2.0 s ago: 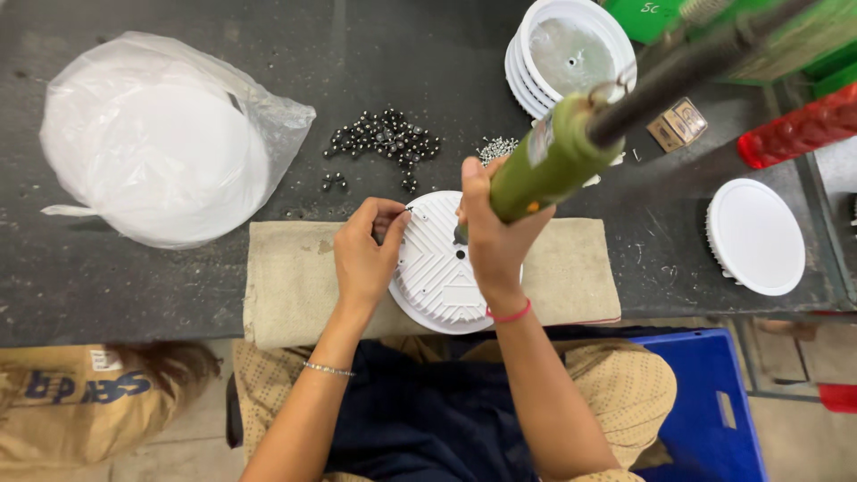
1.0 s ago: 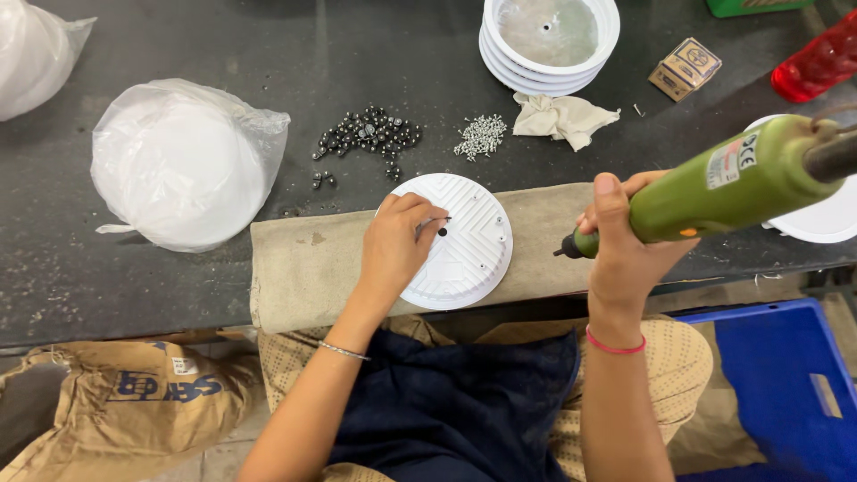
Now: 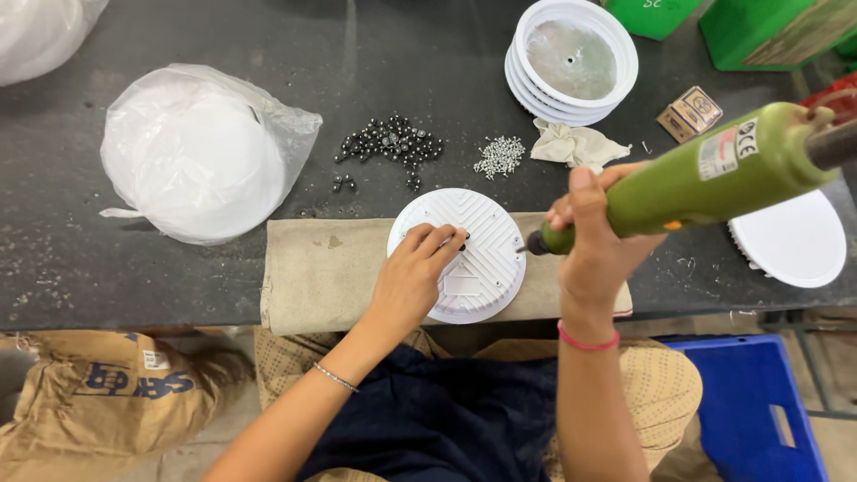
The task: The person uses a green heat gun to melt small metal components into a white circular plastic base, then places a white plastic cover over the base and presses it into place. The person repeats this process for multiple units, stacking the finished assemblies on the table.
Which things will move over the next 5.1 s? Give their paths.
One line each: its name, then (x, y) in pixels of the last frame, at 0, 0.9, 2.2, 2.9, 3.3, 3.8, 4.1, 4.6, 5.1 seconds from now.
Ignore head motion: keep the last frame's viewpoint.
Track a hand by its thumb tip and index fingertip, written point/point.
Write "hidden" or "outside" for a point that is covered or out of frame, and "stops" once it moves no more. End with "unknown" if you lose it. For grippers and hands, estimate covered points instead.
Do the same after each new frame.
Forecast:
green electric screwdriver: (683, 185) (585, 153) (576, 150) (612, 165) (613, 165) (598, 155) (594, 149) (578, 151) (574, 152)
left hand: (433, 266)/(460, 231) (439, 266)/(458, 228) (440, 269)/(460, 235) (458, 246)/(461, 235) (458, 241)/(460, 232) stops
right hand: (581, 171)/(601, 181) (504, 144)/(512, 170) (491, 163)/(511, 167) (517, 166)/(538, 170) (518, 171)/(542, 174) (505, 162)/(526, 166) (502, 160)/(524, 164) (492, 161)/(513, 165) (496, 162)/(518, 164)

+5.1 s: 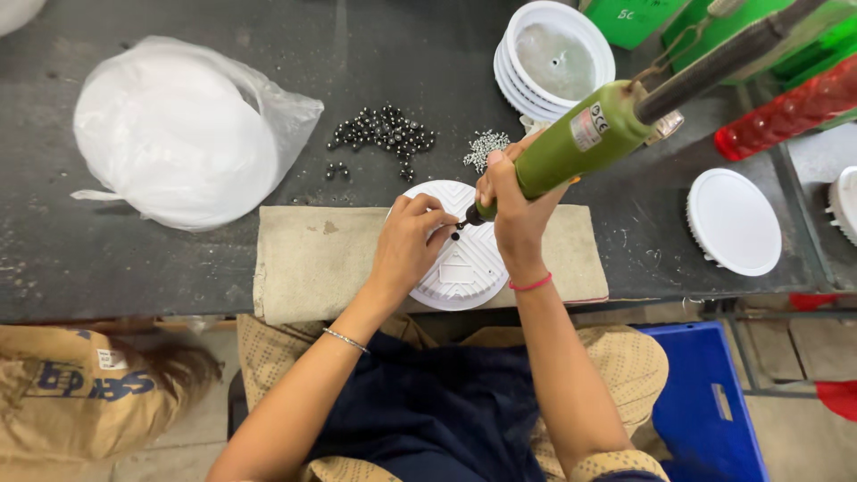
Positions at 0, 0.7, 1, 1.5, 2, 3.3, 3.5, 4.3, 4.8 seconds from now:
green electric screwdriver: (569, 147) (589, 152) (592, 152) (592, 157) (572, 150) (579, 141) (573, 138) (568, 64) (568, 64)
white ribbed round base: (449, 245) (450, 244) (449, 244) (450, 245) (451, 245) (452, 245) (453, 245) (445, 242) (403, 255)
small black clip: (459, 226) (455, 226) (455, 226) (455, 226) (455, 226) (455, 226) (455, 226) (448, 222) (396, 225)
left hand: (451, 230)/(453, 220) (464, 280)/(417, 187) (465, 283)/(416, 184) (468, 286)/(416, 182) (466, 288)/(414, 181) (466, 286)/(416, 181) (465, 285)/(414, 180) (406, 318)/(420, 310) (320, 278)/(346, 267)
right hand: (495, 155)/(517, 157) (505, 150)/(523, 156) (507, 152)/(526, 159) (509, 154)/(525, 160) (493, 158)/(510, 163) (502, 157)/(518, 161) (500, 153)/(517, 157) (521, 201)/(508, 204) (526, 209)/(508, 219)

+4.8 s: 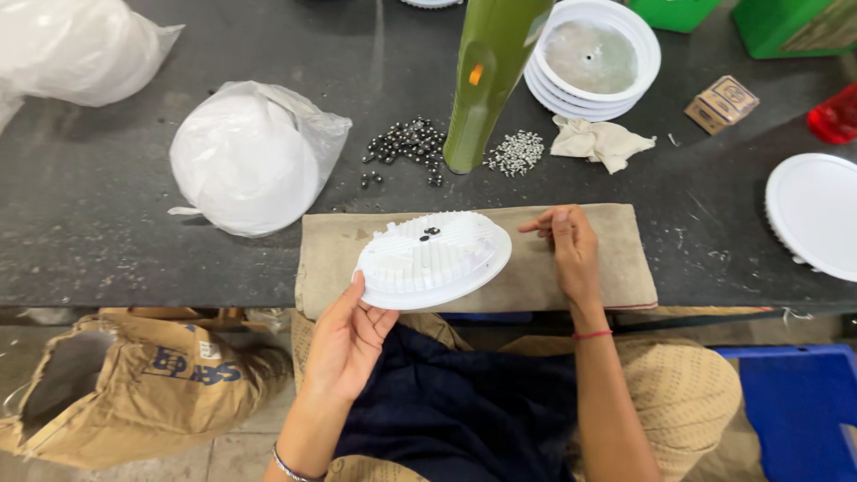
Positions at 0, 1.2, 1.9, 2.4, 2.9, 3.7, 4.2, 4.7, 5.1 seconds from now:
white ribbed round base: (433, 258) (489, 256) stops
white round cover: hidden hidden hidden (257, 156) (181, 69) (447, 314) (482, 319) (493, 266) (491, 255)
left hand: (353, 279)/(378, 270) (427, 294)/(443, 287) (302, 185)/(311, 149) (277, 143)/(291, 125) (143, 65)/(130, 34) (366, 321)/(371, 297) (407, 323)/(416, 291) (443, 295)/(424, 241) (445, 287)/(420, 229)
right hand: (560, 210)/(543, 222) (595, 209)/(574, 216) (599, 207)/(589, 213) (596, 206)/(582, 213) (593, 208)/(579, 215) (521, 329)/(525, 304) (545, 342)/(545, 325) (562, 290)/(567, 265) (554, 274)/(559, 252)

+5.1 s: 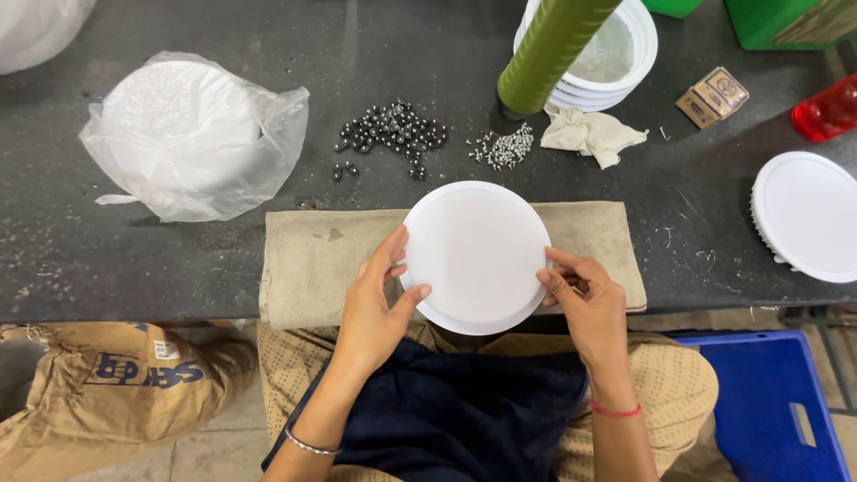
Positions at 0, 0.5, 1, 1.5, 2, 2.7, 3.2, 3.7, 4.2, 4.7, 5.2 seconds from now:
white ribbed round base: (475, 258) (474, 259) (475, 258) (467, 279) (460, 304) (444, 322) (444, 324) (443, 323) (443, 323) (440, 319) (435, 270)
white round cover: (475, 254) (474, 257) (475, 256) (468, 279) (459, 333) hidden hidden hidden hidden hidden (439, 288)
small black clip: hidden hidden hidden hidden (463, 284) (451, 295) (451, 297) (451, 296) (450, 295) stops
left hand: (427, 289)/(399, 227) (414, 285)/(389, 227) (434, 227)/(406, 200) (448, 266)/(399, 235) (431, 329)/(451, 302) (437, 358)/(442, 344) (435, 361)/(440, 347) (433, 361)/(440, 345) (436, 360)/(441, 345) (427, 354)/(445, 337) (413, 299)/(409, 273)
right hand: (541, 273)/(546, 250) (544, 277)/(552, 250) (546, 287)/(551, 262) (500, 327)/(533, 278) (490, 322)/(486, 292) (474, 351)/(464, 323) (472, 355)/(462, 324) (478, 353)/(463, 322) (476, 353)/(463, 323) (475, 345)/(467, 310) (440, 300)/(514, 240)

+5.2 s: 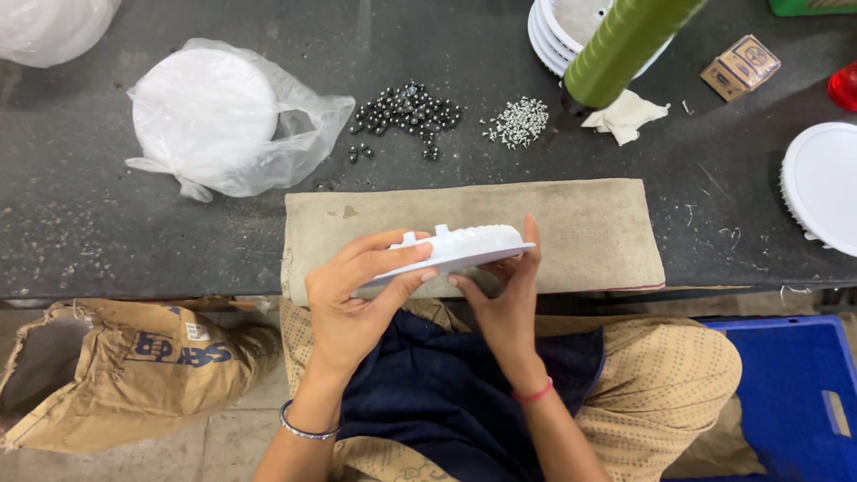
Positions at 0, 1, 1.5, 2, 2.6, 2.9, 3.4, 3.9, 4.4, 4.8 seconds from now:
green electric screwdriver: (629, 43) (629, 43) (629, 43) (629, 43) (629, 43) (629, 43) (629, 43) (846, 157) (810, 168) (806, 168)
white ribbed round base: (449, 248) (490, 283) (481, 284) (471, 290) (466, 289) (467, 286) (478, 274) stops
tiny silver screw: hidden (538, 136) (519, 192) (481, 300) (476, 305) (478, 304) (479, 283) (472, 276) stops
left hand: (426, 273)/(421, 247) (464, 315)/(490, 292) (457, 314)/(473, 276) (449, 310)/(446, 244) (455, 307)/(444, 240) (459, 307)/(451, 245) (462, 299)/(471, 266) (450, 292)/(450, 271) (450, 294)/(452, 276) (450, 297)/(456, 278)
right hand: (454, 279)/(529, 219) (539, 137)/(542, 136) (546, 146)/(547, 146) (510, 309)/(493, 292) (499, 315)/(482, 303) (499, 311)/(481, 300) (525, 82)/outside (816, 112)/(742, 192) (733, 147)/(682, 212) (719, 149)/(679, 210)

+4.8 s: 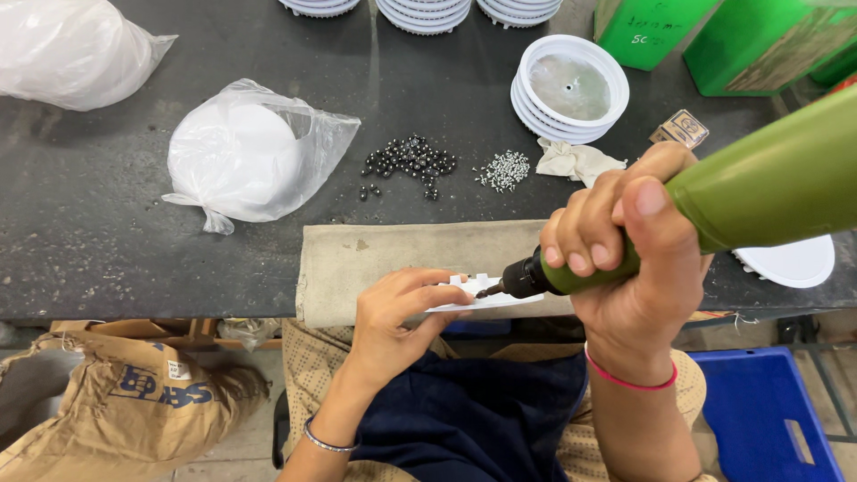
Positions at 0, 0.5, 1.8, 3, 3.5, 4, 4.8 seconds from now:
green electric screwdriver: (716, 204) (722, 214) (704, 72) (490, 69) stops
white ribbed round base: (475, 291) (466, 293) (461, 297) (456, 297) (473, 297) (479, 306) (470, 308)
tiny silver screw: (477, 296) hidden (452, 301) hidden hidden hidden hidden
left hand: (455, 314)/(462, 296) (464, 309)/(456, 274) (436, 315)/(442, 273) (447, 321)/(456, 299) (448, 316)/(452, 295) (454, 329)/(470, 310) (468, 334)/(471, 315)
right hand: (653, 186)/(633, 229) (614, 212)/(614, 236) (587, 102)/(598, 126) (490, 309)/(476, 280) (548, 286)/(546, 250) (522, 189)/(522, 183) (523, 309)/(517, 293)

